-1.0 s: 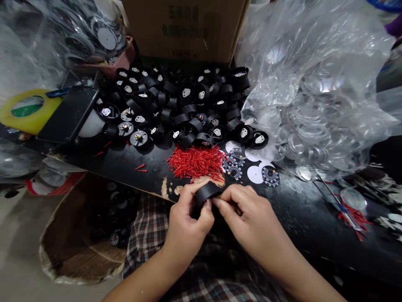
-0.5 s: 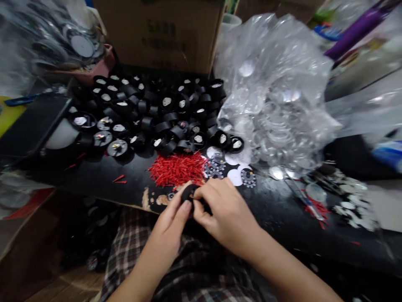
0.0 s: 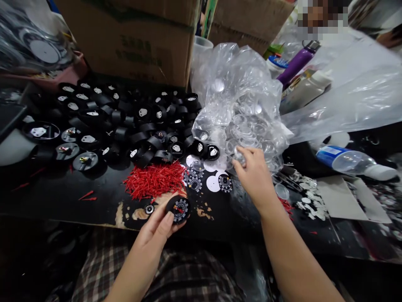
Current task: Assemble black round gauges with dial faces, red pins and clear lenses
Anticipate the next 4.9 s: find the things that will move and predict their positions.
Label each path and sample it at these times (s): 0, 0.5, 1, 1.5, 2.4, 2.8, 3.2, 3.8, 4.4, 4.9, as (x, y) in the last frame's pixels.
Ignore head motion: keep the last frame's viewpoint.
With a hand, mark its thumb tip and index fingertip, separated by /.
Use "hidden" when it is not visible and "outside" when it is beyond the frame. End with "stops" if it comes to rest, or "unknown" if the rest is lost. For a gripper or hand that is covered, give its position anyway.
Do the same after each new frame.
black round gauge casing: (178, 209) (179, 207) (177, 218) (62, 275) hidden hidden hidden hidden hidden hidden
black round gauge casing: (86, 163) (86, 163) (86, 163) (86, 163) (155, 206) (164, 216) (169, 219) (170, 217) (170, 209) (170, 215)
black printed dial face: (225, 182) (225, 182) (225, 182) (225, 182) (225, 182) (227, 182) (228, 182) (225, 181) (167, 213) (168, 218)
clear round lens: (239, 154) (239, 158) (177, 218) (61, 278) hidden hidden hidden hidden hidden hidden
left hand: (168, 209)/(174, 195) (172, 204)/(180, 196) (181, 221)/(182, 198) (86, 257)/(85, 234) (138, 215)/(146, 202) (156, 215)/(166, 203) (161, 211)/(173, 204) (157, 213)/(172, 205) (158, 210)/(165, 195) (172, 221)/(174, 203)
right hand: (236, 161)/(236, 150) (237, 159)/(234, 152) (179, 198)/(179, 208) (163, 210)/(159, 215) (150, 221)/(147, 192) (208, 196)/(207, 180) (225, 186)/(224, 177) (223, 183)/(221, 176) (178, 203)/(167, 197) (177, 211)/(179, 204)

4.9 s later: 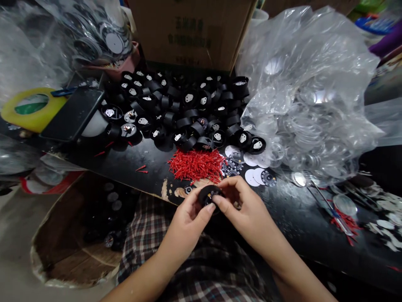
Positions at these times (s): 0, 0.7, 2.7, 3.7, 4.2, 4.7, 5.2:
black round gauge casing: (210, 197) (196, 191) (162, 179) (196, 179) (200, 189) (205, 198) (212, 187)
black printed dial face: (211, 200) (198, 191) (178, 177) (203, 177) (205, 188) (214, 198) (217, 187)
red pointer pin: hidden hidden (268, 195) (237, 192) (220, 190) (223, 194) (215, 192)
left hand: (214, 203)/(215, 187) (198, 190)/(200, 182) (171, 176)/(164, 164) (197, 178)/(198, 170) (199, 189)/(203, 178) (200, 198)/(200, 179) (217, 194)/(217, 179)
right hand: (218, 195)/(219, 189) (223, 178)/(223, 182) (281, 200)/(278, 206) (223, 180)/(225, 186) (224, 190)/(224, 192) (226, 191)/(227, 198) (223, 194)/(222, 202)

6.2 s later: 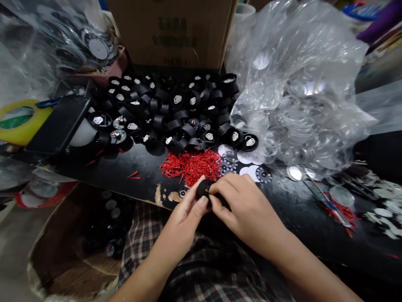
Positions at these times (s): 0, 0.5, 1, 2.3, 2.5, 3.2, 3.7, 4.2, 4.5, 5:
black round gauge casing: (204, 190) (206, 188) (217, 189) hidden hidden hidden hidden hidden hidden hidden
black round gauge casing: (149, 139) (149, 139) (149, 139) (149, 139) (149, 139) (202, 206) (207, 197) (200, 190) (206, 195) (207, 198)
black printed dial face: (207, 193) (208, 188) (217, 189) hidden hidden hidden hidden hidden hidden hidden
black printed dial face: (264, 174) (264, 174) (264, 174) (264, 174) (264, 174) (263, 175) (225, 196) (205, 193) (208, 198) (208, 201)
red pointer pin: (206, 193) (207, 187) (216, 188) hidden hidden hidden hidden hidden hidden hidden
clear round lens: hidden (276, 152) (232, 169) hidden hidden hidden hidden hidden hidden hidden
left hand: (205, 197)/(204, 180) (201, 192)/(202, 178) (206, 186)/(213, 180) (137, 166)/(132, 152) (147, 138)/(136, 129) (202, 206)/(205, 192) (195, 191)/(209, 186) (194, 191)/(197, 178) (202, 198)/(204, 180) (212, 206)/(212, 189)
right hand: (213, 195)/(209, 197) (260, 156)/(254, 149) (249, 172)/(241, 166) (185, 206)/(185, 216) (193, 210)/(192, 219) (250, 181)/(250, 172) (233, 192)/(222, 181) (215, 190)/(208, 187) (211, 190)/(215, 191) (214, 197)/(218, 193)

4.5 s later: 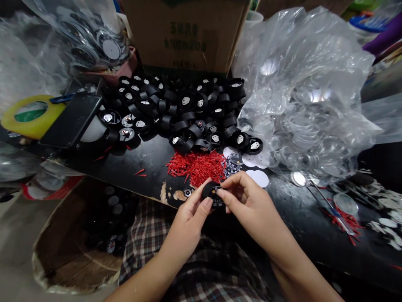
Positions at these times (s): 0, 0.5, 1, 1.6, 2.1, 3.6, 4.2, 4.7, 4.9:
black round gauge casing: (212, 195) (213, 198) (200, 199) (195, 191) (203, 188) (210, 192) (212, 195) (215, 199) (216, 195)
black printed dial face: (215, 198) (214, 201) (202, 200) (196, 192) (206, 190) (210, 192) (213, 196) (215, 200) (216, 195)
red pointer pin: hidden hidden hidden (214, 190) (205, 193) hidden hidden (218, 199) (218, 193)
clear round lens: hidden hidden hidden hidden hidden hidden hidden (282, 145) (297, 146)
left hand: (209, 197)/(211, 180) (219, 205)/(219, 189) (201, 198)/(202, 188) (192, 190)/(200, 182) (207, 193)/(207, 179) (212, 193)/(212, 192) (210, 196)/(214, 184) (220, 196)/(221, 188) (215, 191)/(218, 183)
right hand: (219, 190)/(222, 190) (221, 196)/(225, 194) (227, 179)/(225, 181) (216, 190)/(218, 194) (212, 193)/(212, 201) (217, 193)/(214, 195) (219, 199)/(218, 204) (279, 144)/(277, 134) (296, 143)/(290, 136)

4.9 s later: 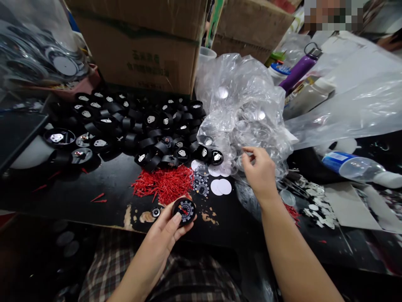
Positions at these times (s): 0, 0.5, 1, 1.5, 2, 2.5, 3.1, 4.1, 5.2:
black round gauge casing: (183, 211) (180, 207) (179, 207) (195, 198) (197, 200) (200, 203) (193, 198) (183, 199) (68, 277)
black printed dial face: (185, 211) (180, 207) (179, 207) (195, 199) (198, 201) (201, 204) (194, 198) (186, 200) hidden
red pointer pin: (184, 210) (181, 206) (179, 206) (195, 198) (197, 201) (200, 203) (194, 197) (186, 200) hidden
clear round lens: (246, 158) (199, 188) (193, 194) (278, 205) (327, 223) (332, 231) (305, 203) hidden hidden
clear round lens: hidden hidden hidden hidden hidden hidden hidden (253, 158) (69, 279)
left hand: (179, 208)/(185, 199) (172, 204)/(183, 198) (172, 204)/(183, 198) (189, 191)/(197, 189) unknown
right hand: (245, 155)/(242, 149) (208, 184)/(202, 177) (203, 189)/(197, 181) (280, 204)/(269, 191) (331, 217)/(315, 206) (328, 224)/(317, 213) (290, 300)/(271, 283) (254, 156)/(250, 153) (181, 206)/(173, 211)

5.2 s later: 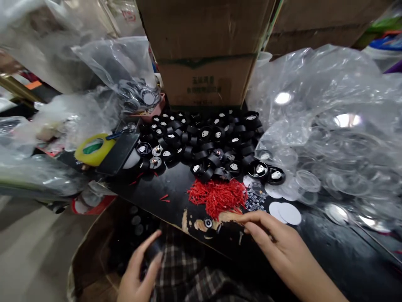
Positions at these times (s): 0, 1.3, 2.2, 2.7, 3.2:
black round gauge casing: (199, 169) (235, 234) (230, 216) (239, 223) (245, 236)
black printed dial face: (290, 213) (290, 210) (253, 219) (245, 230) (247, 242)
left hand: (162, 251)/(161, 232) (234, 230)/(234, 217) (219, 209)/(233, 205) (238, 227)/(239, 211) (250, 244)/(253, 227)
right hand: (242, 224)/(231, 225) (292, 217)/(290, 202) (253, 227)/(251, 210) (250, 221)/(250, 220) (254, 239)/(253, 229)

